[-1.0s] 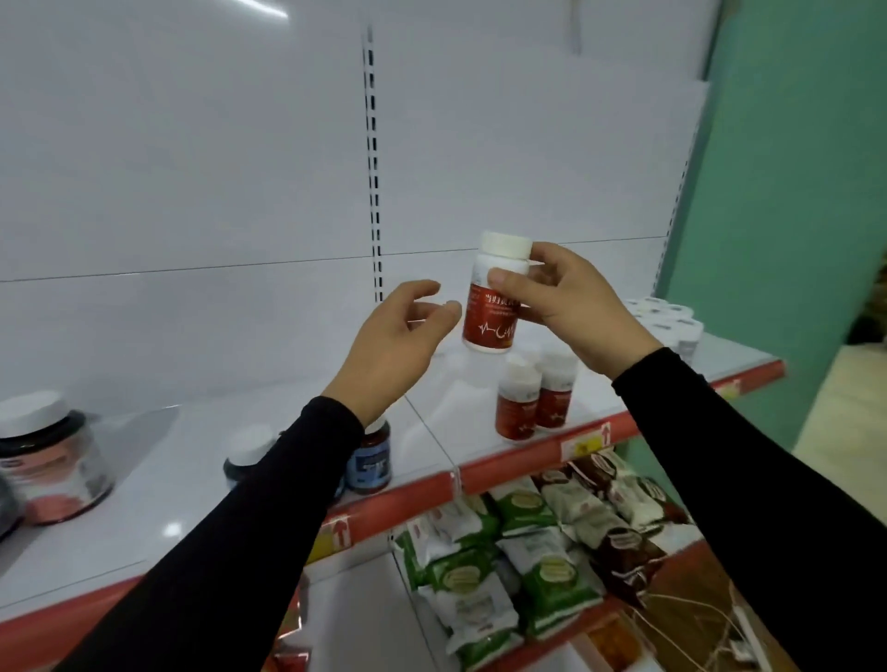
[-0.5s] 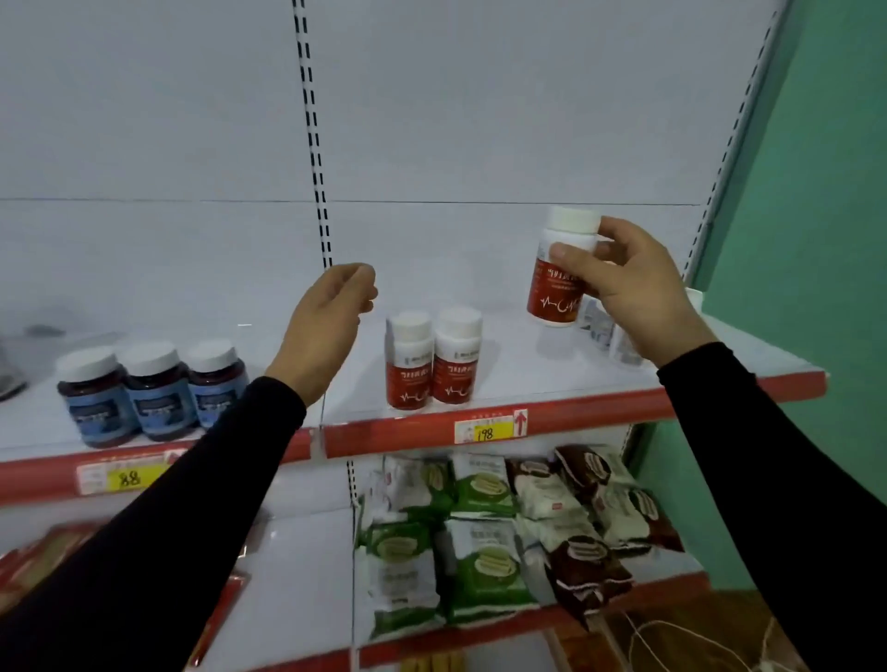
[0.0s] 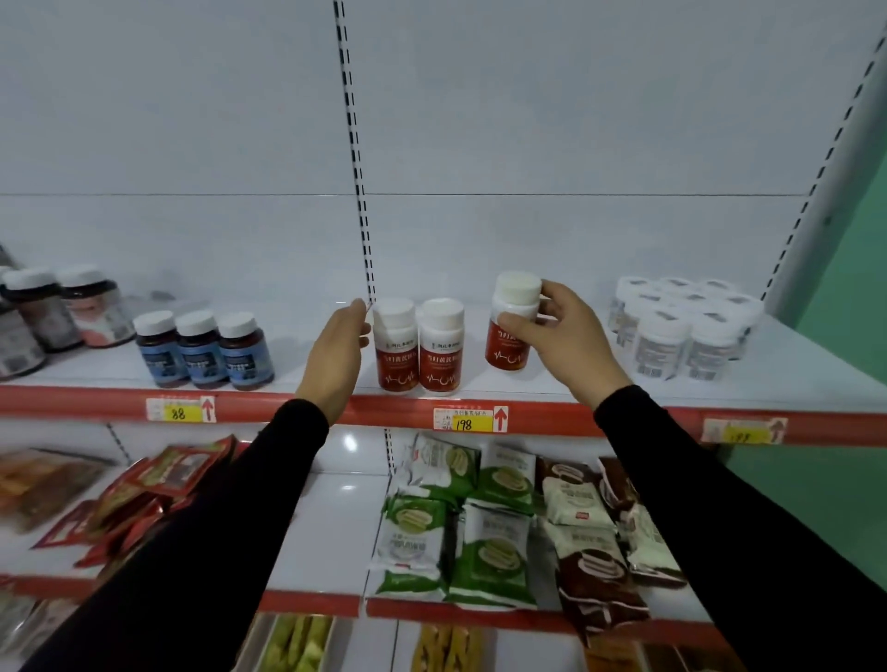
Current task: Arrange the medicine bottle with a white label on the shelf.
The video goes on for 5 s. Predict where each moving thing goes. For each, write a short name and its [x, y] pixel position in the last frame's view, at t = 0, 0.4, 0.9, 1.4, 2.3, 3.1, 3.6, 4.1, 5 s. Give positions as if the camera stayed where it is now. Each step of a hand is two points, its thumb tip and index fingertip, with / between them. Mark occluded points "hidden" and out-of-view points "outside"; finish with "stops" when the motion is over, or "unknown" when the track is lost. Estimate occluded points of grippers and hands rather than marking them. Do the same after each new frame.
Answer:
white bottle with red label: [511, 321] [487, 346] [486, 346] [483, 333] stops
small white bottle with white and gold label: hidden hidden hidden hidden hidden hidden hidden [49, 280] [1, 188]
small white bottle with white and gold label: hidden hidden hidden hidden hidden hidden [71, 278] [101, 273] [70, 180]
left hand: [357, 301]/[372, 309] [357, 310]/[373, 320] [359, 311]/[390, 328] [306, 254]/[337, 257] outside outside [39, 244]/[54, 253] [53, 278]/[74, 283] outside
right hand: [501, 317]/[522, 282] [473, 339]/[493, 305] [475, 340]/[493, 311] [506, 220]/[508, 211] outside outside [44, 251]/[78, 248] [88, 265]/[98, 261] [69, 146]/[65, 143]

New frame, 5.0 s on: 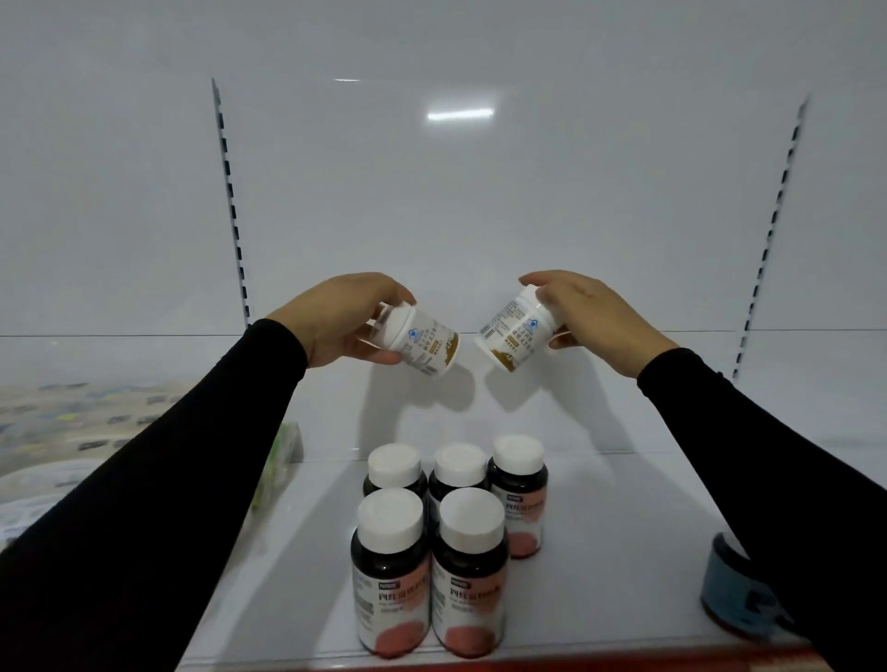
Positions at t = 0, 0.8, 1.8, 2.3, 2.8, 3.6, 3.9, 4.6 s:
small white bottle with white and gold label: [420, 339] outside outside outside outside outside outside outside
small white bottle with white and gold label: [518, 330] outside outside outside outside stops
left hand: [399, 304]/[413, 311] outside outside outside outside outside outside outside
right hand: [545, 291]/[516, 284] outside outside outside outside outside outside outside

